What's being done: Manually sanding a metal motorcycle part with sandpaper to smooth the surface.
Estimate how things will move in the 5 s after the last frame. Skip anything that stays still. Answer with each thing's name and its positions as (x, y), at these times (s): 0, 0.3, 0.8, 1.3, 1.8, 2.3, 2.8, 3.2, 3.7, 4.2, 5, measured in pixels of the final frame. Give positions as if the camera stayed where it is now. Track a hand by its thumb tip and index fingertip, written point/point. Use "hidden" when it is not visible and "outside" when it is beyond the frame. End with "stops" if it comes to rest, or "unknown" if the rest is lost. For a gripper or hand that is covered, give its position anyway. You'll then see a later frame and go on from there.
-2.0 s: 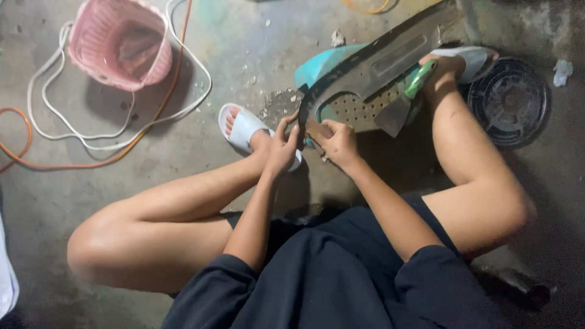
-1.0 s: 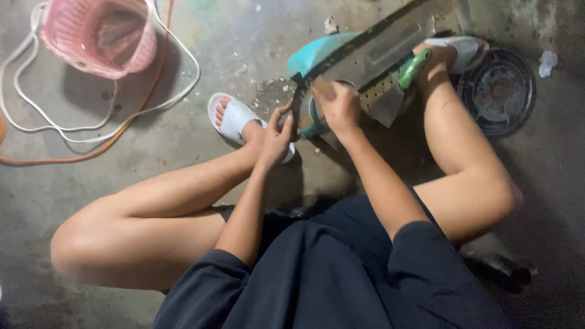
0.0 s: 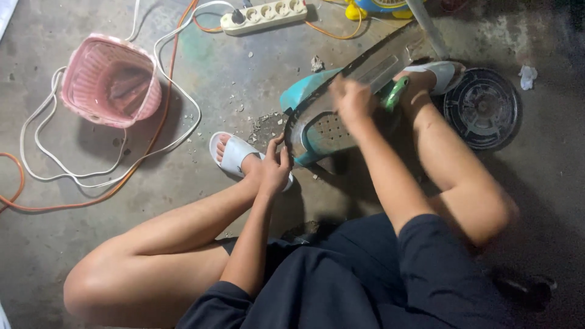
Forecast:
long curved metal chain guard: (358, 73) (357, 77) (361, 72) (346, 87) (360, 77) (357, 75) (352, 83) (350, 84) (350, 86) (348, 87) (346, 87)
brown piece of sandpaper: (336, 86) (332, 92) (341, 87) (355, 77) (337, 92) (353, 82) (321, 101) (306, 112) (319, 105) (297, 124) (313, 100)
right hand: (332, 82)/(339, 92) (330, 91)/(337, 99) (337, 80)/(340, 98) (352, 77)/(358, 88) (334, 90)/(343, 102) (350, 81)/(356, 93) (318, 97)/(325, 114) (303, 107)/(309, 121) (320, 96)/(320, 116) (295, 119)/(307, 136) (308, 92)/(316, 106)

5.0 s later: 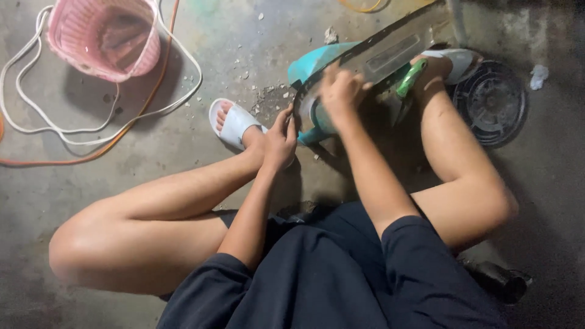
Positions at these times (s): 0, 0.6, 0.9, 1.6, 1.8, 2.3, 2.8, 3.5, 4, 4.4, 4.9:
brown piece of sandpaper: (329, 75) (338, 71) (314, 88) (318, 86) (324, 81) (321, 87) (312, 108) (315, 101) (312, 104) (312, 103) (320, 90)
right hand: (326, 65)/(331, 82) (342, 59)/(339, 79) (320, 73)/(318, 95) (320, 76)/(319, 101) (325, 74)/(328, 91) (319, 80)/(325, 99) (305, 103)/(314, 118) (310, 99)/(323, 114) (306, 97)/(310, 117) (306, 96)/(313, 115) (315, 89)/(323, 105)

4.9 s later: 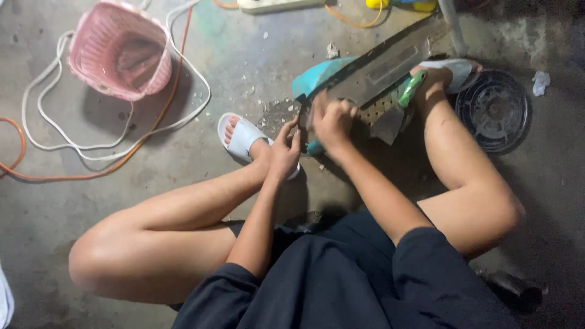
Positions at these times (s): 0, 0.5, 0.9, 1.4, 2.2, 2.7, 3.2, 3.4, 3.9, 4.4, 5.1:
brown piece of sandpaper: (319, 101) (321, 100) (324, 96) (312, 112) (321, 102) (318, 109) (312, 118) (314, 116) (312, 118) (312, 113) (310, 126)
right hand: (314, 100)/(323, 115) (317, 99)/(327, 113) (321, 94)/(329, 110) (309, 107)/(317, 123) (316, 100)/(323, 117) (312, 105)/(323, 123) (306, 116)/(315, 130) (309, 116)/(319, 127) (307, 118)/(317, 128) (306, 112)/(316, 122) (304, 124)/(315, 133)

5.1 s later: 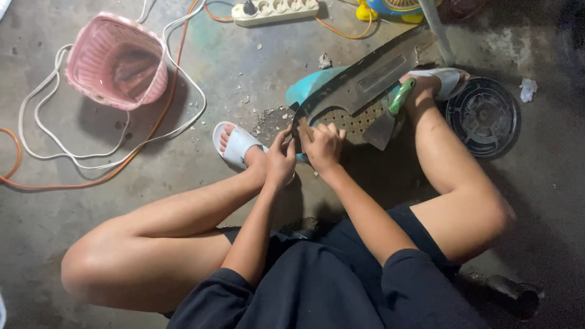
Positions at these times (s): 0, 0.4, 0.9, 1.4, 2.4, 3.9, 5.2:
brown piece of sandpaper: (304, 131) (307, 143) (309, 141) (308, 147) (308, 147) (306, 146) (304, 144)
right hand: (298, 129)/(309, 137) (304, 144)/(311, 151) (301, 141)/(309, 136) (299, 145)/(306, 148) (301, 147)/(307, 149) (295, 141)/(305, 147) (295, 143)/(307, 144)

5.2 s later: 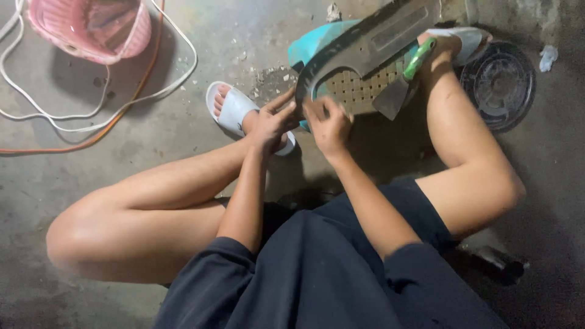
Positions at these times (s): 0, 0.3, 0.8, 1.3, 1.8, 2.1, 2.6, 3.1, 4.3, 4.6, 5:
long curved metal chain guard: (370, 39) (371, 40) (372, 38) (374, 42) (373, 39) (375, 41) (372, 41) (369, 40) (367, 33) (372, 42) (379, 55)
brown piece of sandpaper: (314, 109) (312, 100) (313, 113) (308, 101) (314, 116) (313, 114) (315, 101) (349, 92) (308, 91) (313, 90) (318, 84)
left hand: (296, 106)/(293, 91) (295, 105)/(291, 90) (295, 106)/(292, 89) (294, 109)/(291, 91) (296, 108)/(294, 90) (298, 109)/(295, 90) (294, 108)/(290, 91) (288, 98)/(289, 86) (294, 93)/(291, 78) (297, 96)/(295, 81) (286, 114)/(284, 98)
right hand: (304, 107)/(316, 109) (302, 98)/(312, 98) (302, 110)/(311, 110) (298, 95)/(306, 98) (303, 114)/(312, 117) (302, 111)/(311, 116) (305, 97)/(317, 105) (349, 75)/(351, 84) (318, 96)/(301, 86) (322, 96)/(306, 90) (336, 86)/(312, 81)

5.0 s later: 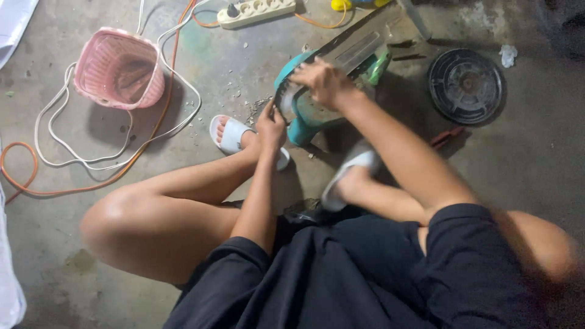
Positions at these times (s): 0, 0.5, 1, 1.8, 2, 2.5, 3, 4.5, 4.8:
long curved metal chain guard: (346, 50) (338, 51) (360, 39) (360, 30) (355, 31) (352, 24) (350, 25) stops
brown piece of sandpaper: (297, 79) (377, 37) (317, 51) (312, 45) (307, 48) stops
left hand: (275, 112)/(273, 100) (263, 82)/(262, 74) (293, 42)/(290, 51) (284, 66)/(281, 58) (277, 71)/(275, 62) (274, 71)/(276, 57) (276, 78)/(277, 65) stops
right hand: (312, 79)/(291, 77) (378, 48)/(368, 45) (315, 63)/(312, 61) (313, 65)/(304, 63) (309, 65)/(297, 63) (303, 71)/(294, 65) (300, 69)/(293, 62) (301, 73)/(294, 69) (302, 74)/(295, 67)

